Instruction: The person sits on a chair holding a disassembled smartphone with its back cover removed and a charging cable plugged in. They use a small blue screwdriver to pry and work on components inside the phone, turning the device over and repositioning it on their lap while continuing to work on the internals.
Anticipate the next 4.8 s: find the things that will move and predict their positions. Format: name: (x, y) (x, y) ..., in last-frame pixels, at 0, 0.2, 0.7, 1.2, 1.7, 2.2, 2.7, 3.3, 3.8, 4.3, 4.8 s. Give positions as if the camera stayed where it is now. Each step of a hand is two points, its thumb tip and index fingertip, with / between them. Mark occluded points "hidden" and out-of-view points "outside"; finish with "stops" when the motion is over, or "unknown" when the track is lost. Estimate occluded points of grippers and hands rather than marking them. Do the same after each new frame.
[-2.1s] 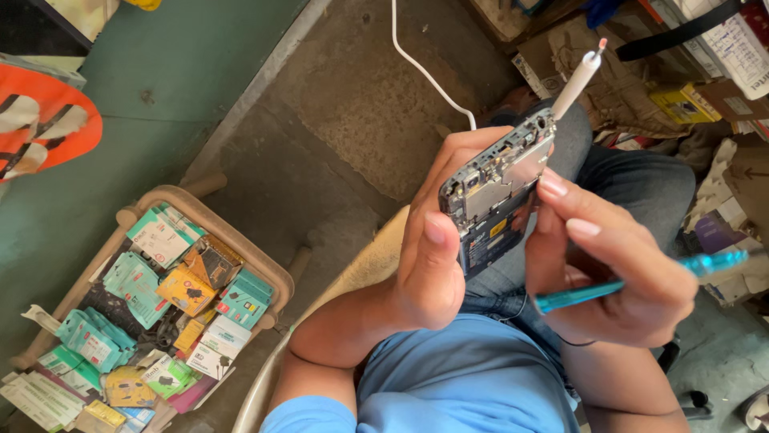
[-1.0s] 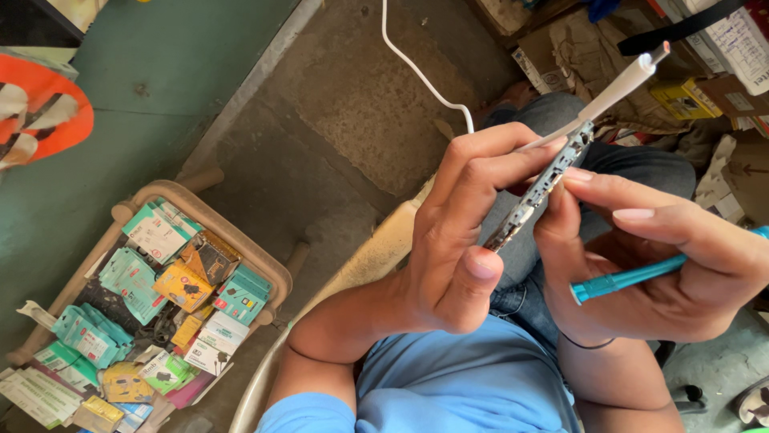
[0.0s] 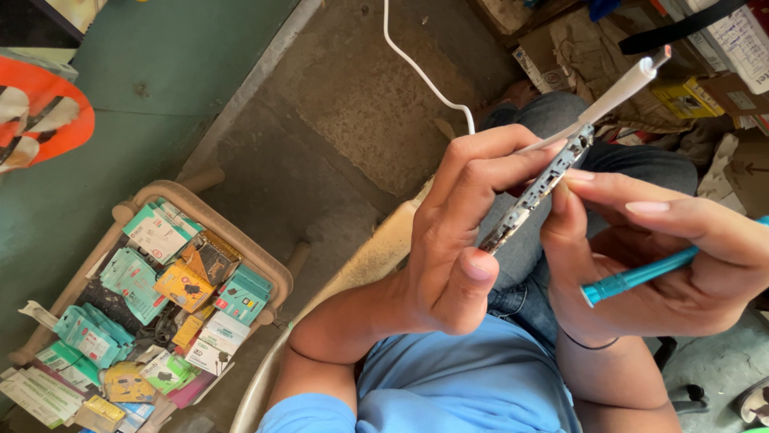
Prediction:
opened smartphone: (537, 190) (539, 190) (531, 188) (544, 190) (548, 192) (547, 189) (548, 188) (559, 197) (566, 198) stops
blue screwdriver: (675, 260) (678, 256) (680, 259) (674, 277) (685, 269) (693, 248) (701, 230) (703, 244) (717, 210) (714, 183) (713, 214)
white flattened glue tube: (607, 102) (612, 101) (608, 98) (618, 99) (621, 103) (622, 99) (622, 99) (630, 108) (640, 113) (649, 113) (643, 110)
left hand: (476, 252)/(540, 141) (476, 252)/(539, 145) (463, 241)/(540, 149) (481, 257)/(549, 141) (481, 258)/(550, 142) (480, 247)/(550, 145) (479, 248)/(545, 153) (491, 263)/(555, 146) (501, 262)/(556, 158) (505, 267)/(566, 161) (503, 261)/(559, 158)
right hand: (565, 205)/(651, 206) (571, 196)/(653, 196) (568, 195)/(653, 208) (569, 198)/(655, 227) (570, 194)/(659, 224) (577, 188)/(662, 203) (590, 189)/(668, 185) (593, 190)/(663, 196) (600, 183)/(673, 187) stops

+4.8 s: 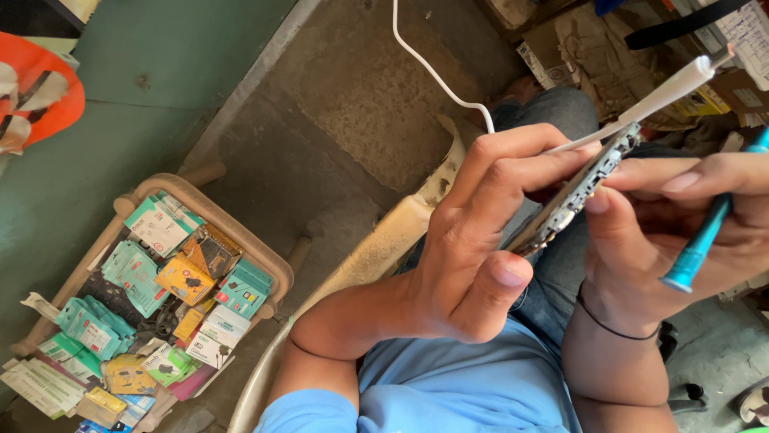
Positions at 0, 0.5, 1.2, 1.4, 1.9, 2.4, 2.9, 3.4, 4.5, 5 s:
opened smartphone: (576, 192) (571, 193) (571, 191) (573, 191) (569, 186) (563, 187) (563, 187) (534, 183) outside (549, 322)
blue screwdriver: (719, 210) (709, 254) (682, 290) (682, 291) (670, 291) (665, 294) (665, 293) (720, 244) outside (702, 313)
white flattened glue tube: (651, 102) (654, 105) (656, 102) (660, 101) (650, 98) (640, 97) (640, 97) (616, 83) outside (630, 259)
white charging cable: (422, 60) (424, 59) (428, 57) (430, 58) (425, 58) (421, 57) (421, 59) (416, 68) (530, 272) (430, 149)
left hand: (505, 254)/(564, 152) (505, 254)/(568, 152) (508, 255)/(567, 148) (505, 254)/(568, 152) (502, 251)/(563, 149) (500, 254)/(557, 147) (495, 254)/(563, 144) (551, 216)/(547, 176) outside (550, 333)/(561, 303)
right hand: (606, 182)/(679, 183) (593, 189)/(675, 206) (584, 203)/(672, 246) (585, 200)/(674, 246) (575, 196)/(660, 241) (566, 201)/(640, 242) (567, 201)/(648, 239) (641, 223)/(688, 208) (653, 404)/outside (588, 296)/(663, 299)

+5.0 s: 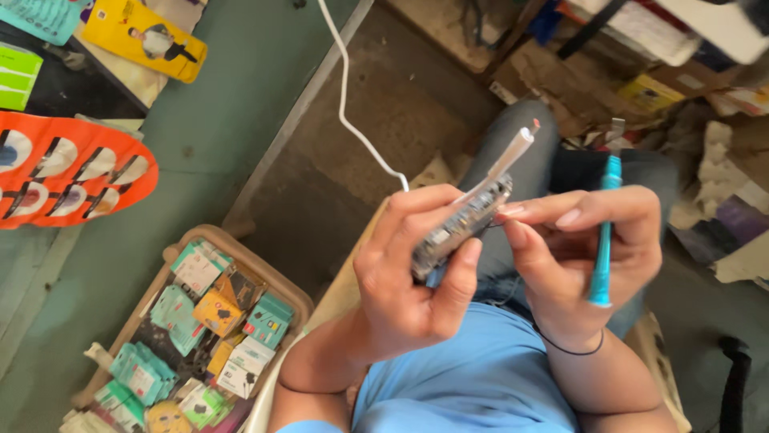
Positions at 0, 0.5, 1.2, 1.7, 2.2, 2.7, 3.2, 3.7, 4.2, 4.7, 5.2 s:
opened smartphone: (463, 226) (391, 142) (352, 118) (348, 114) (357, 111) (364, 118) (361, 120) (360, 121) (367, 120) stops
blue screwdriver: (608, 216) (530, 140) (517, 100) (472, 116) (486, 103) (482, 105) (507, 118) (505, 153) (507, 145) (505, 151) (503, 153)
white flattened glue tube: (505, 161) (418, 73) (374, 51) (365, 48) (377, 47) (388, 54) stops
white charging cable: (342, 102) (312, 61) (282, 72) (280, 81) (280, 94) (290, 91) (297, 88) (293, 90) (302, 92) stops
left hand: (471, 240)/(463, 204) (429, 163)/(416, 134) (392, 133)/(383, 123) (387, 130)/(372, 120) (395, 129)/(373, 109) (396, 141)/(383, 125) (391, 143)/(382, 136) (393, 143)/(379, 136) stops
right hand: (519, 225)/(577, 214) (462, 171)/(509, 145) (540, 113)/(497, 92) (419, 140)/(456, 116) (435, 133)/(456, 118) (437, 134)/(457, 113) (512, 128)/(501, 114) (463, 152)/(492, 143) (471, 146)/(494, 142) (467, 147)/(492, 139) (463, 147)/(487, 138)

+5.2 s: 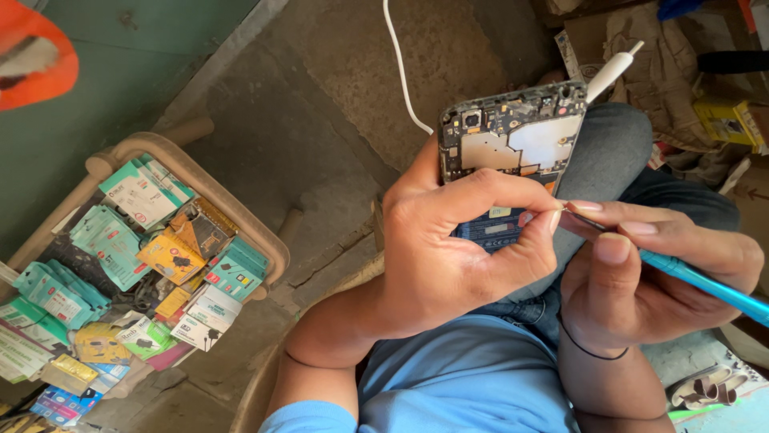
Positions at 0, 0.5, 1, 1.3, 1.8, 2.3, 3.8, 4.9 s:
opened smartphone: (509, 160) (511, 161) (510, 162) (511, 163) (510, 164) (502, 159) (506, 162) (532, 193)
blue screwdriver: (679, 269) (681, 272) (677, 279) (677, 280) (676, 282) (691, 263) (664, 240) (683, 263)
white flattened glue tube: (609, 73) (611, 77) (611, 76) (614, 77) (613, 78) (605, 80) (607, 85) (644, 107)
white charging cable: (400, 66) (405, 66) (400, 67) (398, 68) (397, 68) (409, 60) (405, 64) (439, 35)
left hand: (552, 215)/(544, 206) (550, 220)/(541, 212) (549, 217)/(543, 206) (548, 216)/(544, 207) (545, 217)/(545, 207) (542, 221)/(538, 210) (542, 223)/(537, 213) (552, 204)/(547, 146)
right hand: (615, 226)/(651, 226) (618, 233)/(652, 232) (614, 228)/(656, 234) (611, 228)/(654, 237) (607, 228)/(651, 237) (638, 227)/(657, 217) (579, 220)/(624, 223) (568, 225)/(652, 218)

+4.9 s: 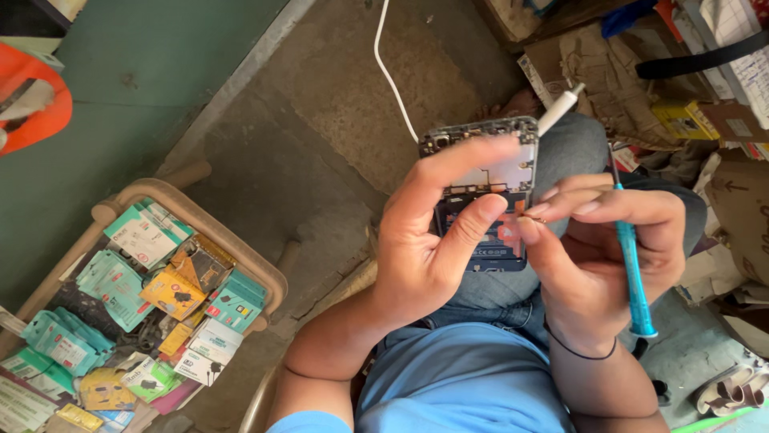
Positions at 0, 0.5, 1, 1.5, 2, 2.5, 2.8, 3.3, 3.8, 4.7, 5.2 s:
blue screwdriver: (627, 244) (651, 241) (644, 255) (632, 255) (625, 251) (621, 252) (632, 252) (629, 259) (625, 258) stops
white flattened glue tube: (558, 111) (572, 129) (570, 135) (569, 140) (572, 141) (571, 143) (575, 147) (573, 149) (569, 148) stops
white charging cable: (383, 70) (386, 77) (389, 84) (390, 84) (390, 88) stops
left hand: (499, 201)/(487, 152) (501, 211)/(466, 117) (540, 236)/(477, 128) (519, 203)/(474, 127) (541, 221)/(481, 127) (521, 200)/(476, 132) (507, 203)/(475, 128) (518, 209)/(475, 129) (520, 205)/(473, 133) (526, 210)/(477, 131) (530, 212)/(479, 129)
right hand: (527, 222)/(596, 207) (545, 205)/(614, 201) (546, 209)/(606, 212) (543, 214)/(603, 212) (541, 218)/(599, 213) (540, 215)/(595, 213) (548, 214)/(611, 219) (544, 222)/(613, 227) (538, 224)/(607, 224) (537, 223)/(606, 222) (544, 222)/(604, 223)

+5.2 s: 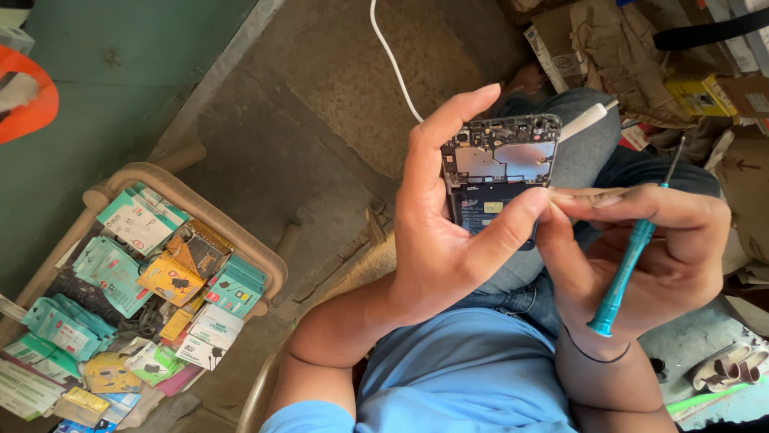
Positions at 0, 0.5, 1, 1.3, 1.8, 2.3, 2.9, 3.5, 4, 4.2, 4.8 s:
opened smartphone: (499, 178) (497, 176) (502, 180) (500, 179) (513, 170) (535, 191) (600, 267) (573, 355) (412, 302) (402, 286) (419, 297)
blue screwdriver: (638, 241) (651, 225) (632, 209) (629, 203) (655, 241) (665, 273) (707, 351) (691, 413) (525, 336) (525, 326) (535, 351)
white flattened glue tube: (584, 120) (581, 118) (589, 126) (587, 125) (595, 102) (620, 134) (709, 231) (710, 399) (446, 291) (431, 281) (431, 281)
white charging cable: (393, 63) (400, 60) (402, 61) (400, 61) (376, 72) (384, 99) (422, 169) (374, 335) (245, 267) (240, 251) (239, 247)
left hand: (540, 196)/(486, 106) (532, 179)/(485, 100) (520, 188)/(487, 110) (527, 189)/(490, 105) (519, 184)/(481, 109) (536, 216)/(502, 153) (610, 297)/(603, 258) (583, 403)/(607, 418) (425, 334)/(388, 328) (414, 330)/(364, 318) (409, 327)/(371, 330)
right hand: (553, 206)/(618, 207) (575, 200)/(630, 190) (547, 203)/(600, 184) (546, 202)/(599, 178) (566, 195)/(642, 198) (581, 209)/(655, 234) (627, 270)/(708, 316) (614, 331)/(693, 370) (454, 279)/(522, 300) (455, 262)/(525, 295) (455, 279)/(526, 326)

